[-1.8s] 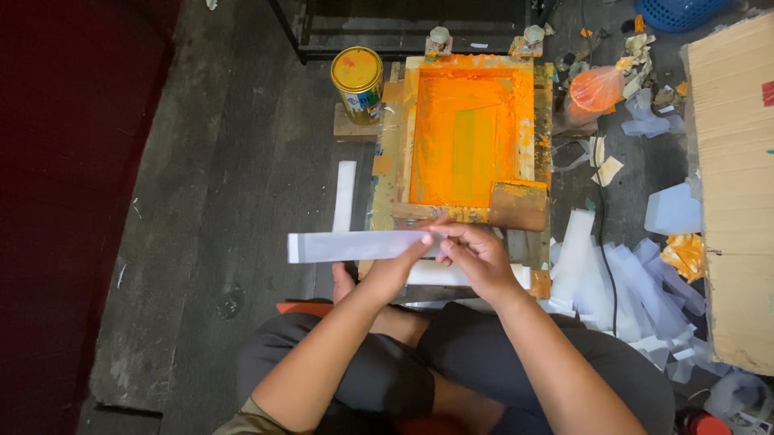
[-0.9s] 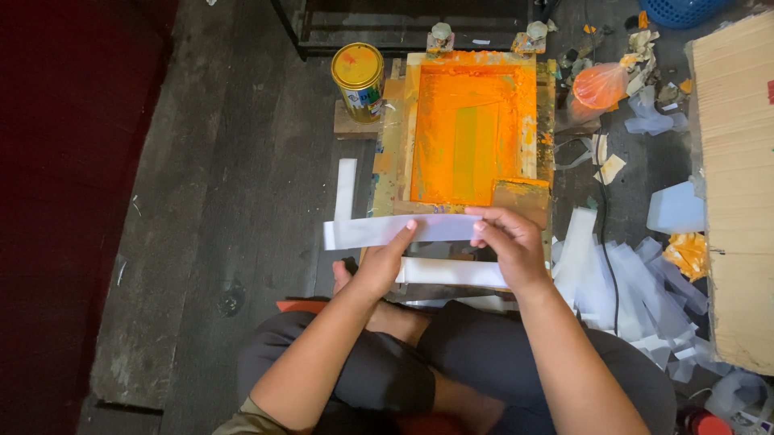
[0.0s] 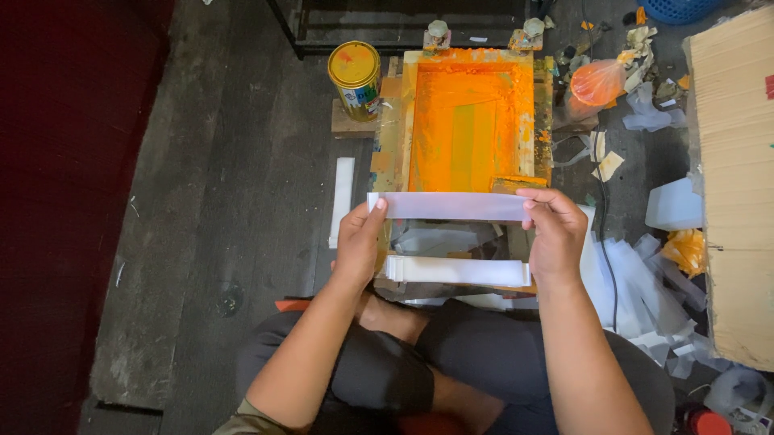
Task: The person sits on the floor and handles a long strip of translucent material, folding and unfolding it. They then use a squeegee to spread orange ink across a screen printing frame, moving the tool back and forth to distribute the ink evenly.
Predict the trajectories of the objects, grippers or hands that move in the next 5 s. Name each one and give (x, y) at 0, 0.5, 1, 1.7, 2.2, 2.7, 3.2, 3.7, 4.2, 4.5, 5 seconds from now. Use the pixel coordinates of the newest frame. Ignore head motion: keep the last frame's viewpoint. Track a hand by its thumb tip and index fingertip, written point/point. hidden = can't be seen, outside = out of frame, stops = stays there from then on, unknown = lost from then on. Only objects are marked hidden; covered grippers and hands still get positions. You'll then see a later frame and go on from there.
translucent white plastic strip: (450, 205) (451, 202) (449, 197) (450, 198) (469, 212) (515, 255) (515, 247) (466, 230) (426, 218) (421, 215) (418, 208)
left hand: (386, 197)/(399, 200) (381, 197)/(377, 192) (371, 201)/(374, 203) (384, 208)/(375, 196) (400, 216)/(390, 209) (441, 251)/(446, 233) (437, 247)/(444, 239) (378, 204)/(399, 214) (338, 194)/(361, 210) (336, 196)/(357, 209) (364, 196)/(345, 182)
right hand: (527, 204)/(520, 190) (525, 204)/(519, 192) (524, 205)/(518, 202) (531, 209)/(518, 198) (508, 222)/(498, 176) (452, 240)/(433, 204) (462, 236)/(435, 210) (486, 226)/(457, 201) (501, 216)/(473, 193) (491, 213)/(475, 201) (486, 210)/(482, 196)

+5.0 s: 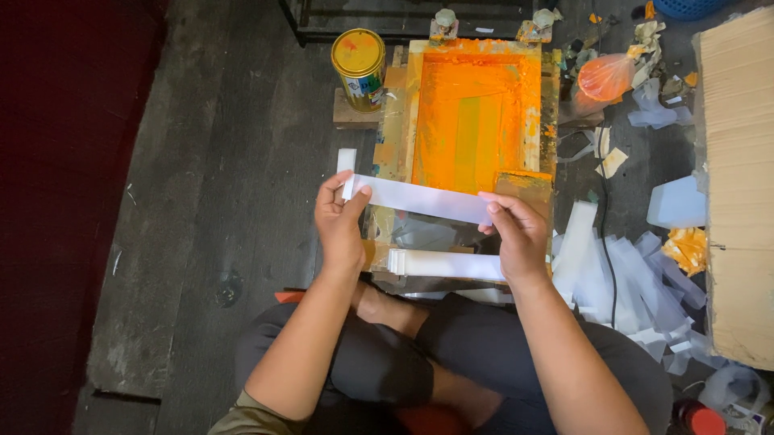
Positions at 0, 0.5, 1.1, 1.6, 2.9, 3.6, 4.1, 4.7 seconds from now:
translucent white plastic strip: (423, 201) (399, 210) (386, 230) (404, 214) (443, 192) (444, 190) (451, 189) (457, 193)
left hand: (368, 188)/(349, 173) (381, 205)/(398, 174) (436, 236)/(437, 225) (415, 220)/(400, 222) (376, 190)/(374, 183) (374, 194)/(376, 185) (373, 197)/(378, 179) (383, 196)/(379, 181)
right hand: (492, 204)/(488, 190) (476, 213)/(472, 200) (445, 234)/(440, 220) (478, 214)/(477, 200) (518, 197)/(515, 187) (520, 201)/(517, 194) (513, 201)/(519, 194) (521, 201)/(533, 173)

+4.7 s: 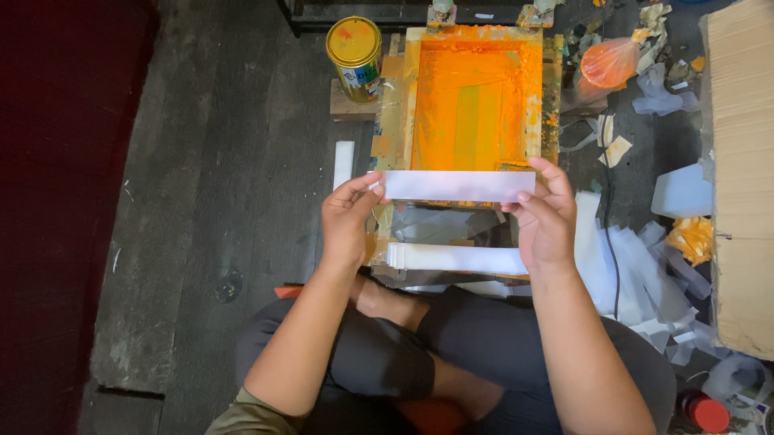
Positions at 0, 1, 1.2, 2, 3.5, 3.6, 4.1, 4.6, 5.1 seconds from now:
translucent white plastic strip: (455, 185) (513, 232) (516, 233) (512, 227) (425, 191) (425, 191) (420, 189) (411, 190) (373, 217)
left hand: (379, 189)/(375, 173) (436, 225)/(441, 207) (442, 233)/(450, 216) (438, 231)/(446, 219) (367, 180)/(354, 166) (365, 179)/(348, 163) (359, 180)/(339, 160) (365, 182)/(370, 162) (439, 216)/(440, 200)
right hand: (521, 192)/(533, 163) (461, 226)/(445, 191) (458, 229)/(440, 194) (464, 223)/(439, 207) (495, 200)/(491, 185) (495, 199)/(490, 184) (491, 197)/(485, 183) (481, 203)/(474, 187) (447, 227)/(439, 207)

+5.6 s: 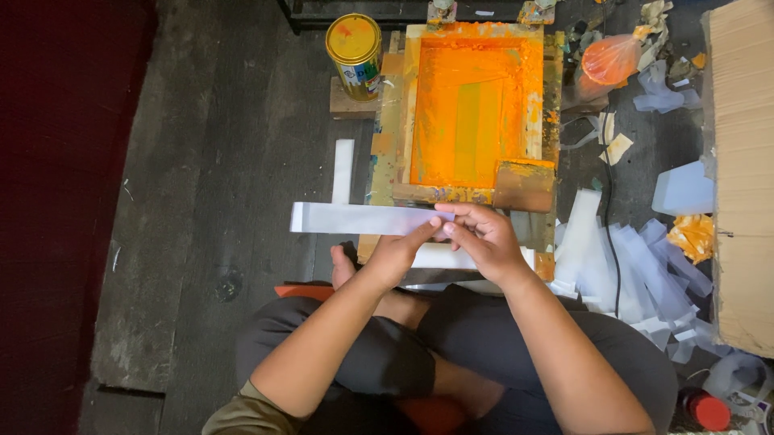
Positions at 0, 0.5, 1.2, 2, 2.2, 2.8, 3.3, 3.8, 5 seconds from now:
translucent white plastic strip: (373, 220) (407, 209) (445, 187) (444, 179) (447, 180) (461, 182) (505, 223) (504, 229) (430, 277)
left hand: (441, 227)/(440, 226) (424, 205)/(413, 215) (381, 177)/(389, 183) (371, 185)/(375, 180) (373, 190)/(378, 174) (381, 189)/(376, 172) (426, 216)/(425, 194) (440, 234)/(443, 214) (391, 274)/(375, 268)
right hand: (446, 226)/(437, 207) (478, 210)/(471, 192) (518, 188)/(514, 176) (518, 186)/(513, 179) (523, 190)/(515, 184) (525, 190)/(541, 160) (469, 222)/(457, 193) (456, 222)/(443, 206) (497, 291)/(498, 231)

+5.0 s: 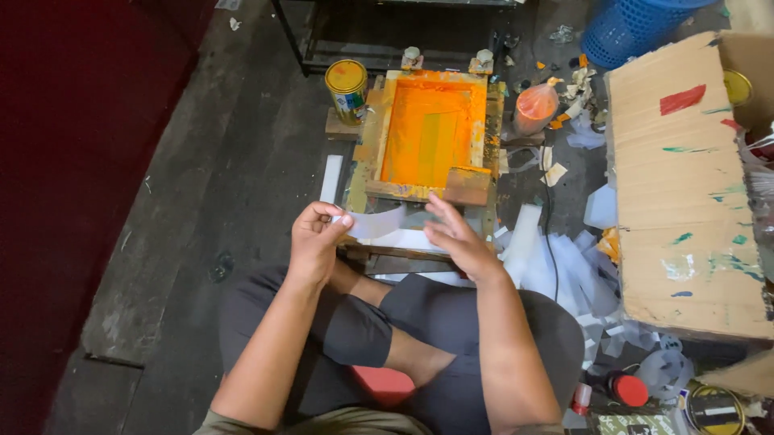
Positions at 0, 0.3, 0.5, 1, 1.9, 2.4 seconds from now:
translucent white plastic strip: (379, 224) (397, 227) (397, 221) (392, 225) (413, 221) (397, 233)
left hand: (350, 217)/(339, 213) (344, 210)/(332, 208) (339, 209)/(319, 203) (420, 239)/(420, 208) (377, 210)/(365, 214) (345, 237)/(349, 233)
right hand: (425, 232)/(432, 195) (442, 226)/(440, 206) (452, 226)/(458, 210) (452, 227)/(457, 220) (478, 216)/(480, 210) (453, 223)/(455, 217)

